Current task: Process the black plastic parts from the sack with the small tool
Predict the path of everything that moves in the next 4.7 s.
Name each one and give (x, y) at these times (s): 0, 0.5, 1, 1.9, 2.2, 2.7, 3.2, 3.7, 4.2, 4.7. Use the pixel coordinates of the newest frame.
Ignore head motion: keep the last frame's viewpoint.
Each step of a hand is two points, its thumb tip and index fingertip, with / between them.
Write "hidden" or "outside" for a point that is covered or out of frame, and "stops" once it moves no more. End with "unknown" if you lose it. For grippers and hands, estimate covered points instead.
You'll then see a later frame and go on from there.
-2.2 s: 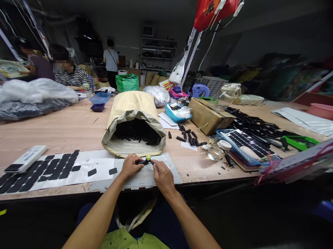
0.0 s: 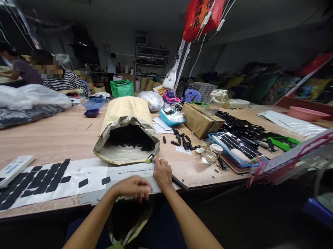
small hammer with yellow-green tip and black handle: (166, 172) (165, 172) (166, 172) (152, 177) (150, 178) (178, 175) (171, 172) stops
left hand: (151, 190)/(152, 194) (143, 148)/(143, 145) (135, 172)/(136, 168) (136, 171)/(138, 168) (136, 171)/(138, 168) (133, 175)/(135, 172) (132, 171)/(135, 166) stops
right hand: (156, 164)/(155, 160) (156, 165)/(154, 160) (156, 165)/(154, 160) (150, 173)/(145, 167) (149, 173)/(144, 168) (170, 163)/(168, 159) (162, 160)/(161, 155) stops

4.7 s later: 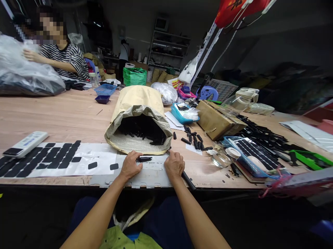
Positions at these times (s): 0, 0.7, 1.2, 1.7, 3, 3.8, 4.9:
small hammer with yellow-green tip and black handle: (179, 168) (178, 168) (170, 177) (160, 177) (175, 169) stops
black plastic part: (144, 159) (148, 204) (147, 167) (147, 167) hidden hidden hidden
left hand: (140, 163)/(144, 156) (148, 204)/(149, 202) (146, 170)/(146, 166) (146, 170)/(146, 167) (136, 211)/(139, 204) (127, 132)/(126, 133) (148, 160)/(147, 159)
right hand: (171, 157)/(170, 151) (170, 156)/(170, 150) (168, 172)/(163, 164) (158, 173)/(154, 165) (166, 160)/(164, 155) stops

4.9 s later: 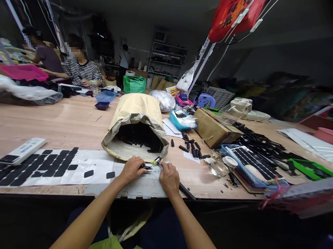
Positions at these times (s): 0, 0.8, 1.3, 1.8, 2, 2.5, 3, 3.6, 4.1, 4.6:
small hammer with yellow-green tip and black handle: (173, 178) (156, 180) (157, 176) (172, 179) (171, 176) (171, 176) (171, 176) (160, 176) (151, 177) (171, 174)
black plastic part: (145, 167) (143, 170) (144, 169) (147, 191) (138, 213) hidden hidden hidden hidden hidden
black plastic part: hidden hidden hidden hidden hidden hidden (137, 149) (143, 166) (140, 167) (144, 167)
left hand: (145, 169)/(144, 167) (143, 171)/(142, 169) (143, 172)/(142, 169) (144, 192)/(146, 190) (135, 215)/(138, 213) (143, 170)/(144, 172) (137, 153)/(137, 152) (142, 168)/(143, 167) stops
right hand: (163, 168)/(161, 163) (155, 174)/(151, 168) (155, 170)/(151, 164) (163, 166)/(160, 161) (163, 166)/(160, 161) (162, 166)/(160, 161) (163, 166)/(160, 161) (157, 170)/(153, 164) (150, 171)/(145, 165) (162, 162)/(158, 158)

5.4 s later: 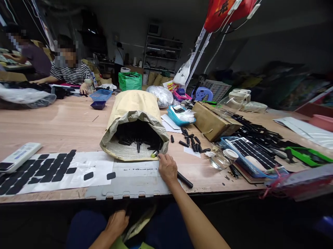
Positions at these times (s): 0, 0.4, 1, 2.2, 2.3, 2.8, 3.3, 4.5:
small hammer with yellow-green tip and black handle: (171, 169) (171, 169) (171, 169) (161, 173) (169, 170) (172, 170) stops
black plastic part: (138, 147) (138, 147) (142, 164) (142, 164) (142, 164) (150, 191) hidden hidden
right hand: (161, 159)/(159, 155) (161, 159)/(159, 155) (161, 159)/(159, 155) (156, 164)/(152, 159) (160, 160)/(156, 156) stops

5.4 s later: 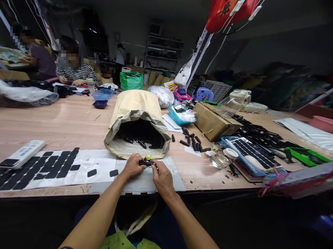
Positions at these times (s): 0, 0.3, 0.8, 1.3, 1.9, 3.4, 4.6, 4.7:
small hammer with yellow-green tip and black handle: (158, 171) (166, 169) (173, 168) (172, 168) (172, 168) (155, 170) (171, 169) (171, 168)
black plastic part: hidden hidden hidden hidden hidden (143, 161) (134, 206) hidden
left hand: (145, 166)/(146, 165) (146, 167)/(146, 164) (147, 165)/(148, 166) (132, 213)/(134, 212) (144, 147)/(146, 145) (145, 165)/(145, 157) (137, 210)/(140, 206) unknown
right hand: (155, 166)/(151, 161) (160, 160)/(156, 156) (162, 158)/(160, 155) (162, 158)/(160, 155) (162, 158)/(160, 155) (152, 165)/(149, 160) (160, 160)/(159, 157) (160, 159)/(159, 156)

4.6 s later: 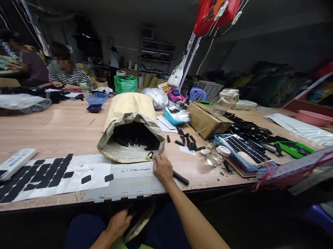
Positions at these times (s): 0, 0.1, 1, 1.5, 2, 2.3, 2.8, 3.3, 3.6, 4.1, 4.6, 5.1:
small hammer with yellow-green tip and black handle: (166, 169) (166, 169) (167, 168) (166, 169) (161, 169) (155, 172) (157, 168) (167, 169) stops
black plastic part: hidden hidden hidden (142, 165) (140, 164) (140, 163) (141, 164) (143, 169) (140, 217) hidden hidden hidden
black plastic part: hidden hidden hidden hidden hidden hidden hidden hidden hidden hidden (144, 152) (140, 164)
right hand: (155, 161)/(154, 158) (155, 161)/(154, 158) (156, 161)/(154, 159) (155, 161)/(154, 159) (155, 161)/(151, 157) (152, 165)/(148, 161) (151, 161)/(147, 157) (156, 161)/(154, 157) stops

